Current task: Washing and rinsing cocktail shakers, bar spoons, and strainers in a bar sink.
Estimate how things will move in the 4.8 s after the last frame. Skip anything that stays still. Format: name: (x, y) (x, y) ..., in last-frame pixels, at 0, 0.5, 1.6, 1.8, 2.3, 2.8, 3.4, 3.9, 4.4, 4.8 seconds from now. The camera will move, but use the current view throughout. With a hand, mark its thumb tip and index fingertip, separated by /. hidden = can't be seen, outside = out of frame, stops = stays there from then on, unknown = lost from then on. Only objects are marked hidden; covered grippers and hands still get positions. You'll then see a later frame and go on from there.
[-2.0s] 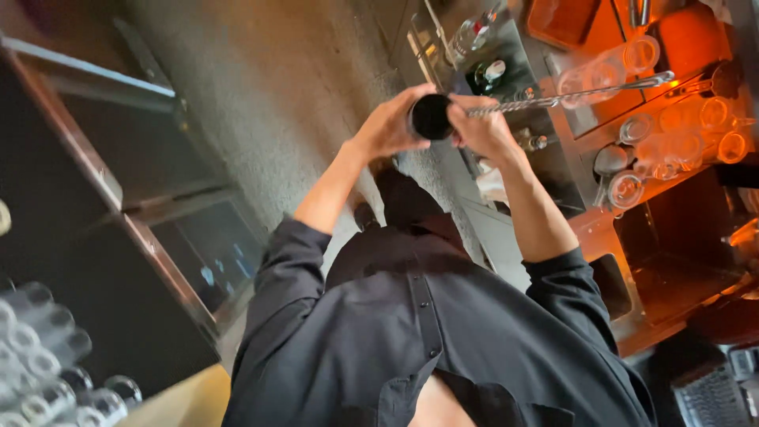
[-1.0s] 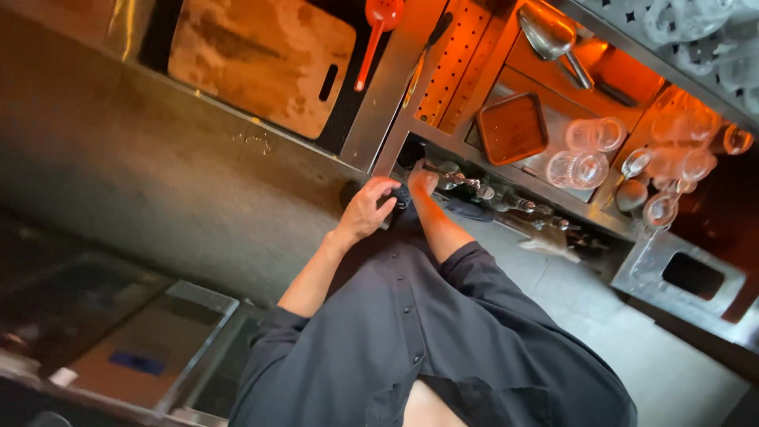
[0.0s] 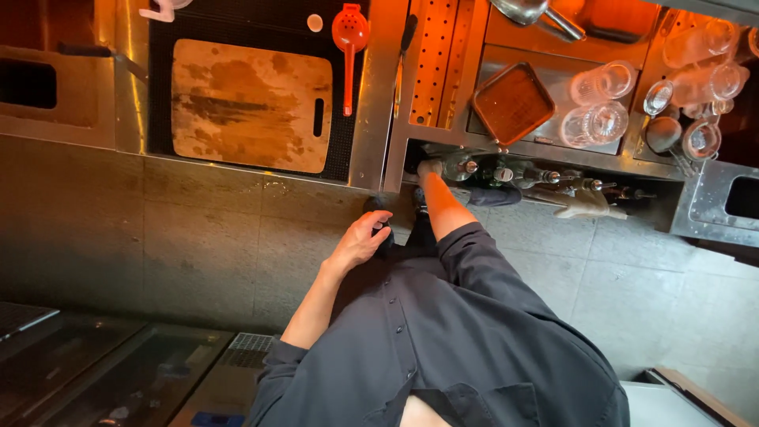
Hawthorne strainer with coil spring: (701, 140) (701, 140) (701, 140) (701, 140) (662, 189) (638, 136) hidden hidden (643, 148) (633, 149)
left hand: (388, 228)/(389, 213) (402, 230)/(402, 215) (566, 127)/(555, 115) (535, 122)/(523, 123) (548, 167)/(536, 164) (572, 127)/(561, 123) (574, 124)/(569, 120) (583, 132)/(580, 126) (585, 146)/(581, 142) (565, 138)/(553, 141)
right hand: (428, 153)/(424, 146) (411, 164)/(411, 164) (673, 247)/(661, 241) (670, 236)/(659, 230) (645, 195)/(632, 195) (681, 116)/(668, 120) (629, 119)/(624, 106) (615, 133)/(608, 126) (613, 138)/(612, 131) (593, 141)/(603, 130)

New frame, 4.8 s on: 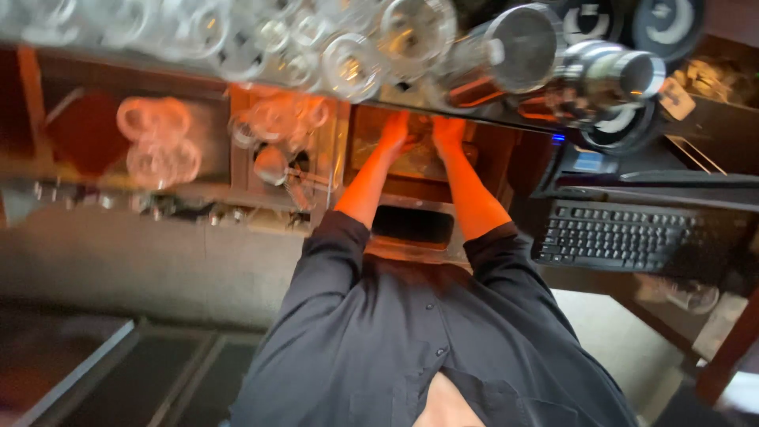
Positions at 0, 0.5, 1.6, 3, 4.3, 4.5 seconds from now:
Hawthorne strainer with coil spring: (419, 126) (415, 137) (413, 110) (435, 122) (414, 126) (454, 126)
left hand: (404, 107)/(403, 109) (424, 109)/(433, 112) (425, 107)/(415, 103) (405, 98)/(403, 95) (406, 117)/(408, 109) (408, 121)/(408, 106)
right hand: (434, 110)/(445, 96) (429, 132)/(419, 119) (453, 145)/(463, 133) (443, 104)/(448, 96) (442, 106)/(440, 99) (456, 136)/(465, 130)

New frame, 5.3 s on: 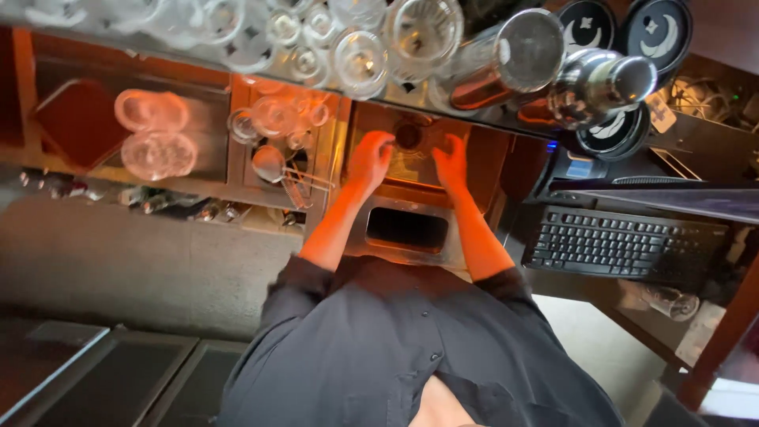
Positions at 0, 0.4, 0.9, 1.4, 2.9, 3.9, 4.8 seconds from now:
Hawthorne strainer with coil spring: (429, 108) (406, 84) (406, 84) (406, 84) hidden hidden hidden
fine mesh strainer with wire handle: (269, 164) (269, 164) (249, 136) (236, 166) (432, 108) hidden (452, 103)
slim metal tongs: (295, 190) (295, 190) (295, 190) (283, 153) (319, 147) stops
left hand: (388, 147)/(390, 139) (240, 158)/(220, 143) (269, 138)/(239, 123) (246, 160)/(238, 146) (429, 107)/(432, 90) (454, 69)/(463, 62) (445, 70)/(448, 75)
right hand: (435, 149)/(448, 133) (439, 78)/(446, 64) (380, 137)/(380, 118) (296, 153)/(314, 147) (481, 94)/(467, 67) (448, 91)/(452, 64) (469, 88)/(471, 88)

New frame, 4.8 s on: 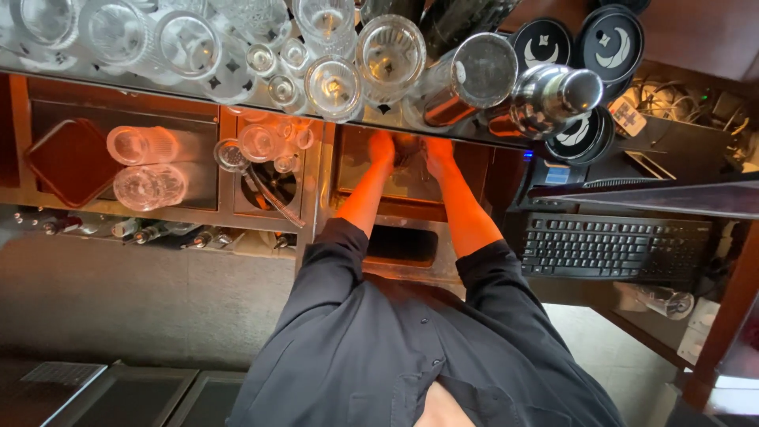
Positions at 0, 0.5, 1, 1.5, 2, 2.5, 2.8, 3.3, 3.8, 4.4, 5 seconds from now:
fine mesh strainer with wire handle: (407, 145) (394, 166) (396, 164) (396, 172) (399, 153) (391, 152) (394, 151) (397, 149) (390, 152) (395, 145) (395, 148)
left hand: (396, 116)/(400, 119) (373, 133)/(367, 129) (356, 146)/(347, 135) (366, 151)/(362, 137) (392, 143)/(396, 142) (390, 134)/(393, 130) (389, 136)/(394, 130) (377, 128)/(396, 132) (393, 148)/(397, 139) (374, 134)/(370, 126) (387, 142)/(383, 134)
right hand: (423, 129)/(425, 128) (407, 151)/(406, 145) (416, 148)/(413, 142) (417, 159)/(418, 149) (405, 140)/(409, 129) (399, 128)/(400, 110) (406, 131)/(405, 117) (404, 150)/(397, 132) (399, 136)/(408, 118) (411, 125)/(388, 131) (400, 140)/(399, 128)

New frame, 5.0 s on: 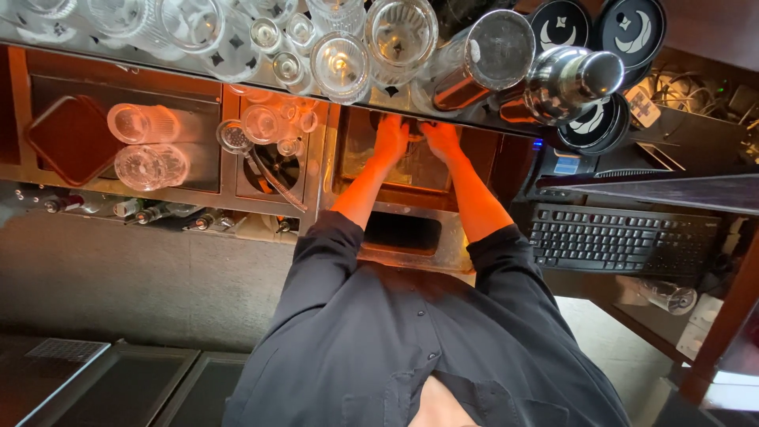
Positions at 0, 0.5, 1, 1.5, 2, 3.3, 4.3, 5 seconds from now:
Hawthorne strainer with coil spring: hidden hidden hidden hidden hidden hidden (438, 141) (411, 141)
fine mesh strainer with wire handle: (415, 129) (445, 128) (446, 136) (420, 140) (411, 131) (372, 137) hidden (387, 129)
left hand: (407, 124)/(403, 115) (376, 131)/(369, 123) (392, 117)/(388, 116) (380, 130)/(377, 137) (390, 134)/(398, 129) (377, 139)/(380, 140) (420, 117)/(421, 110) (405, 132)/(404, 127)
right hand: (420, 121)/(419, 109) (460, 120)/(471, 107) (458, 124)/(475, 114) (416, 137)/(433, 125) (420, 124)/(419, 112) (412, 136)/(418, 120) (455, 126)/(448, 121) (427, 117)/(426, 102)

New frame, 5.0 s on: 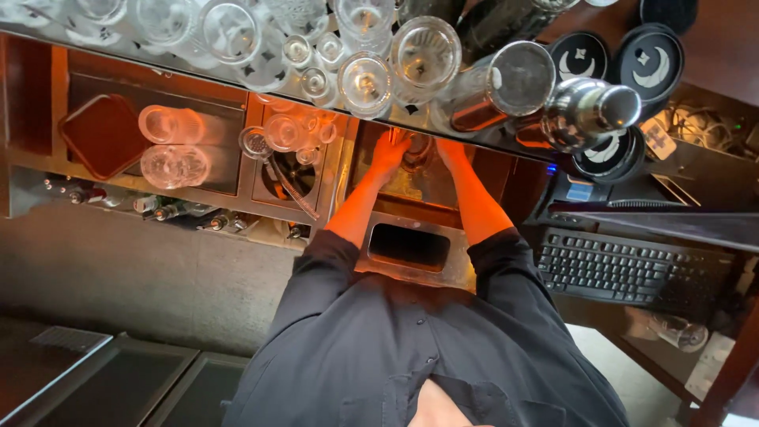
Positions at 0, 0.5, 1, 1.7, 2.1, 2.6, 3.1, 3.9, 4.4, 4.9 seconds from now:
Hawthorne strainer with coil spring: (415, 147) (383, 151) (378, 141) (371, 144) (363, 148) (364, 148) (389, 172) (360, 145) (352, 147) (352, 147)
fine mesh strainer with wire handle: (393, 134) (364, 137) (354, 121) (347, 110) (338, 110) (342, 108) (385, 121) (377, 135) (411, 126) (400, 133)
metal shaker tin: hidden (408, 156) (407, 167) (409, 166) (411, 133) hidden hidden hidden hidden hidden
round perforated steel strainer: (255, 142) (255, 142) (255, 142) (255, 142) (255, 142) (255, 142) (255, 142) (255, 142) (255, 142) (250, 119)
left hand: (410, 138)/(409, 132) (377, 154)/(365, 145) (370, 144)/(356, 131) (361, 142)/(354, 137) (354, 149)/(349, 146) (357, 149)/(354, 142) (386, 160)/(380, 150) (356, 162)/(361, 176) (310, 158)/(311, 159) (291, 137)/(279, 144)
right hand: (432, 124)/(432, 109) (399, 153)/(401, 136) (431, 150)/(425, 152) (431, 146)/(431, 155) (386, 163)/(397, 159) (447, 101)/(450, 90) (398, 165)/(395, 156) (397, 130)/(393, 115) (421, 121)/(417, 106) (380, 158)/(375, 139)

